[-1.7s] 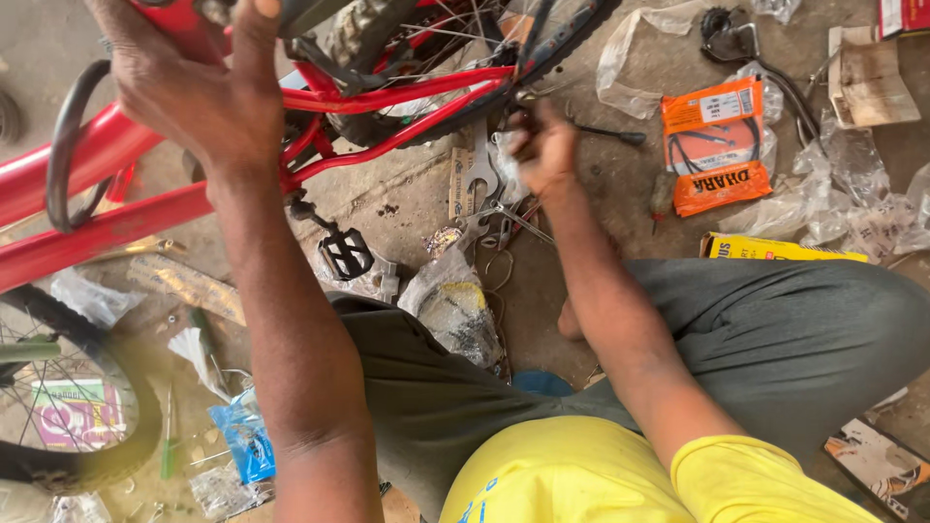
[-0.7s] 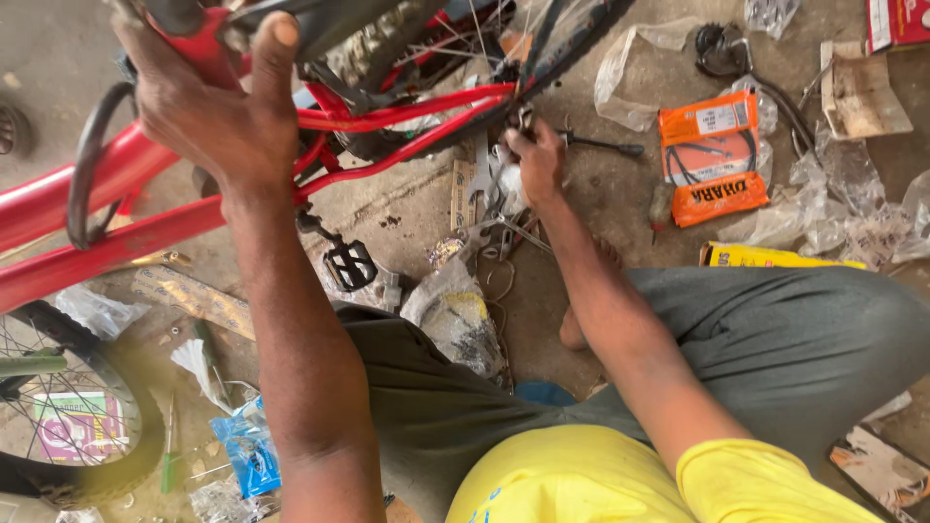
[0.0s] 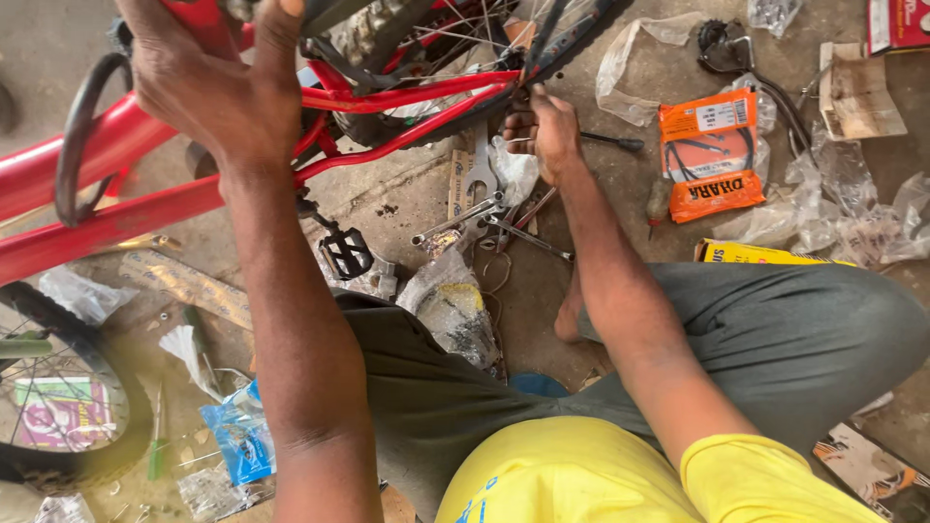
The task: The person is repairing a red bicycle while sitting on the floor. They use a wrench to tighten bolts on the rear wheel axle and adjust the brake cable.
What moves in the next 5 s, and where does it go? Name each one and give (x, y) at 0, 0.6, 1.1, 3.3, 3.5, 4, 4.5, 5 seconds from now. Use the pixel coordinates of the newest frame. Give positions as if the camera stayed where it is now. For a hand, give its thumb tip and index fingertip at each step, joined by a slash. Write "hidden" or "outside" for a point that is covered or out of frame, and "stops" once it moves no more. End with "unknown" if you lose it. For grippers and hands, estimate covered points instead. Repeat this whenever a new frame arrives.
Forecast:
silver wrench: (456, 221) (456, 221) (456, 221) (445, 237) (467, 235) (489, 160) (514, 142) (563, 89)
left hand: (292, 28)/outside (295, 41)/outside (295, 41)/outside (276, 28)/(220, 65) (283, 22)/(200, 30) (294, 33)/outside (292, 33)/outside (284, 9)/outside
right hand: (534, 93)/(517, 106) (527, 99)/(521, 106) (529, 106)/(538, 122) (445, 230)/(441, 231) (476, 178)/(468, 181) (539, 114)/(517, 122) (483, 159)/(479, 154) (574, 113)/(569, 87)

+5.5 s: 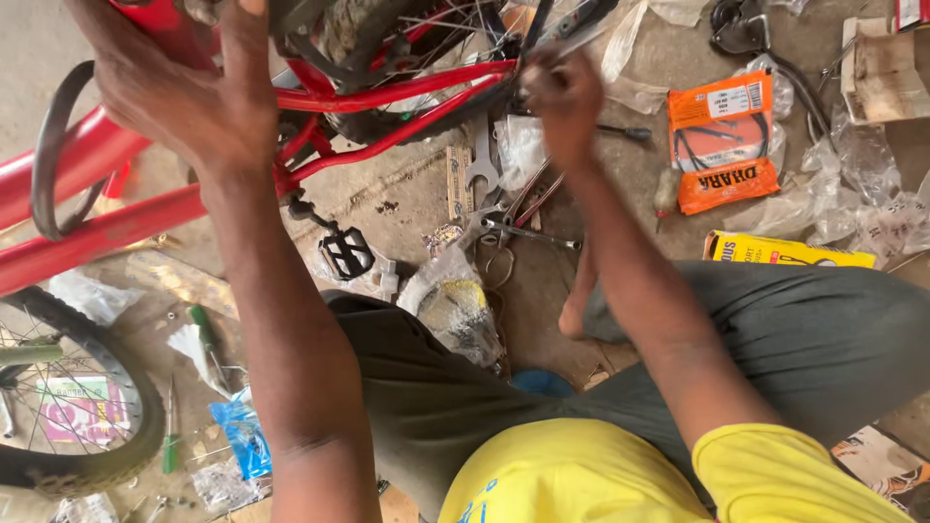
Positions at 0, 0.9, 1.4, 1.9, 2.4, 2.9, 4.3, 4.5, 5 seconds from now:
red bicycle: (291, 100) (300, 96) (287, 81) (294, 86) (294, 91) (296, 96) (291, 93) stops
silver wrench: (575, 46) (605, 53) (542, 139) (487, 213) stops
small axle nut: hidden (530, 90) (532, 86) (533, 83) (530, 81) (535, 71) (530, 86) (556, 124) (601, 190)
left hand: (237, 16)/outside (270, 12)/outside (243, 16)/outside (249, 21)/outside (260, 14)/outside (265, 26)/outside (256, 32)/outside (253, 31)/outside (253, 25)/outside
right hand: (526, 81)/(527, 67) (561, 86)/(554, 83) (485, 190)/(486, 187) (527, 82)/(527, 76) (547, 73)/(527, 80) (520, 53)/(517, 59) (506, 73)/(528, 84) (536, 105)/(543, 104) (630, 146)/(635, 147)

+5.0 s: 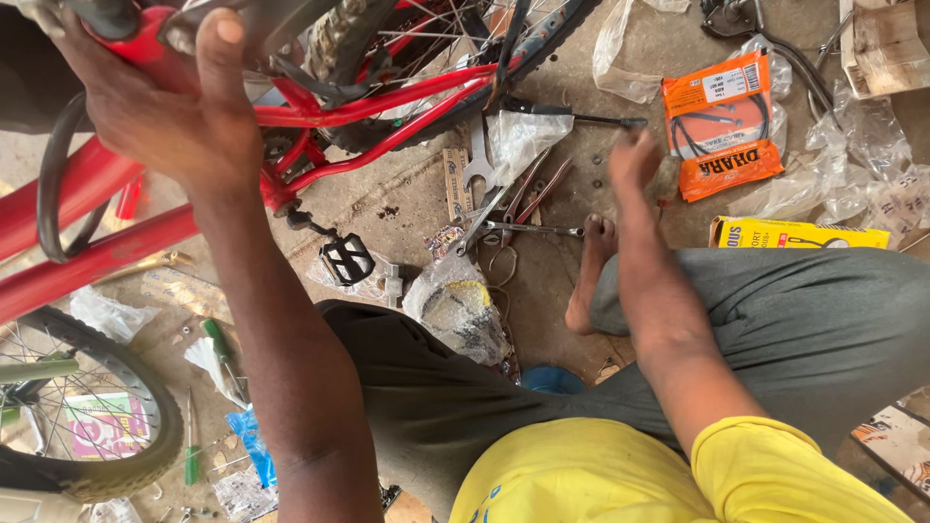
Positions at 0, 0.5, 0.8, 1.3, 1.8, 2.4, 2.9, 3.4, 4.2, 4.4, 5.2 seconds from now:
red bicycle: (273, 116) (269, 127) (279, 117) (274, 115) (269, 111) (276, 111) (268, 116) (271, 106) (273, 109) (274, 109) (273, 95)
black kickstand: hidden hidden hidden (651, 87) (523, 99) (508, 105) (505, 96) (515, 112) stops
left hand: (232, 52)/(50, 11) (228, 75)/(67, 32) (232, 64)/(62, 28) (220, 55)/(58, 17) (223, 67)/(58, 17) (229, 48)/(50, 14) (231, 63)/(50, 22) (211, 36)/(49, 27) (193, 34)/(41, 21) (197, 31)/(41, 19) (174, 7)/(113, 22)
right hand: (624, 136)/(629, 137) outside outside outside (501, 117)/(528, 99) (479, 110)/(499, 94) (503, 88)/(513, 63) (513, 11)/(507, 14) unknown

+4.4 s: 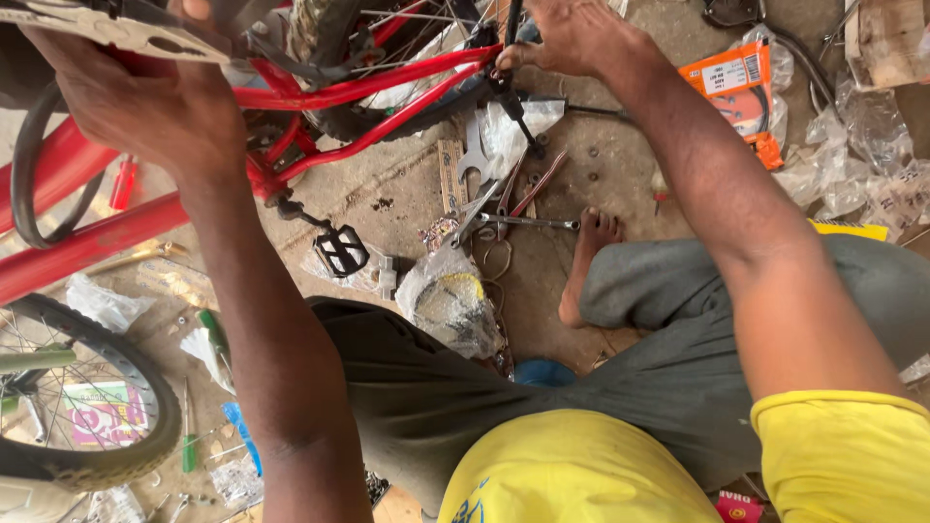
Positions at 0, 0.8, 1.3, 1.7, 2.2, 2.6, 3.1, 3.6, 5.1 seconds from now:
red bicycle: (262, 99) (260, 84) (277, 86) (292, 91) (293, 80) (287, 87) (288, 83) (290, 72) (281, 89)
small metal washer: hidden hidden (603, 171) (574, 133) (557, 130) (514, 77) (515, 63) hidden hidden
left hand: (177, 16)/(9, 3) outside/(87, 6) outside/(178, 34) (204, 2)/(207, 12) outside/(190, 21) outside/(151, 22) (191, 24)/(164, 61) (188, 16)/(180, 60) (208, 38)/(79, 36)

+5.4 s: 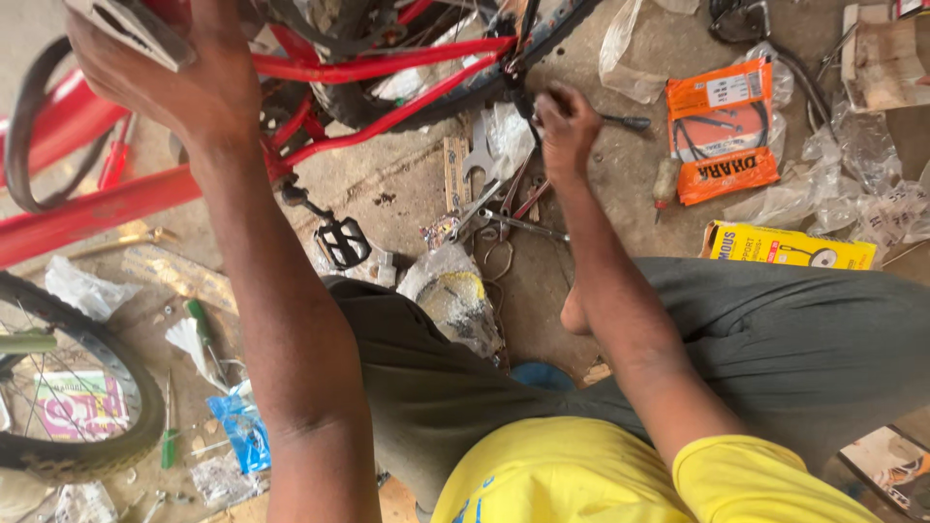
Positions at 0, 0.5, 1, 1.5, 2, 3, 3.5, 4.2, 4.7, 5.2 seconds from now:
small axle nut: (548, 92) (519, 69) (521, 69) (519, 72) (524, 76) (518, 69) stops
left hand: outside/(83, 4) outside outside outside outside (252, 3)/outside outside outside outside outside
right hand: (540, 101)/(545, 97) (521, 74)/(527, 68) (524, 70)/(521, 73) (520, 78)/(527, 71) (520, 80)/(527, 72) (513, 68)/(525, 65) (530, 68)/(512, 82) (529, 68)/(509, 87) (513, 77)/(524, 71) (513, 79)/(524, 70)

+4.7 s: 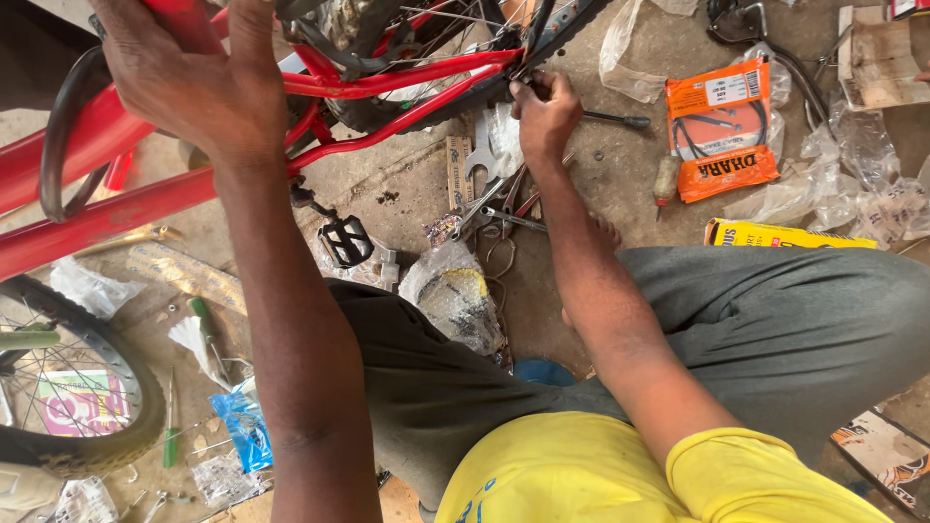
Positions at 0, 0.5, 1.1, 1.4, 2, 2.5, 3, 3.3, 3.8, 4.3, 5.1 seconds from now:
red bicycle: (299, 84) (297, 84) (298, 84) (298, 85) (300, 88) (300, 86) (300, 86) (300, 86) (297, 88) (258, 100) (290, 117)
left hand: (262, 6)/outside (262, 7)/outside (264, 2)/outside (270, 8)/outside (263, 4)/outside outside/(183, 9) outside/(171, 4) outside (252, 4)/(159, 1) (457, 129)/(449, 111) (481, 78)/(476, 69)
right hand: (519, 82)/(530, 77) (518, 84)/(529, 76) (529, 75)/(532, 79) (522, 79)/(528, 77) (533, 75)/(527, 85) (518, 90)/(532, 79) (532, 79)/(529, 85) (519, 88)/(532, 81) (538, 78)/(526, 78) (520, 82)/(515, 89) (515, 96)/(526, 85)

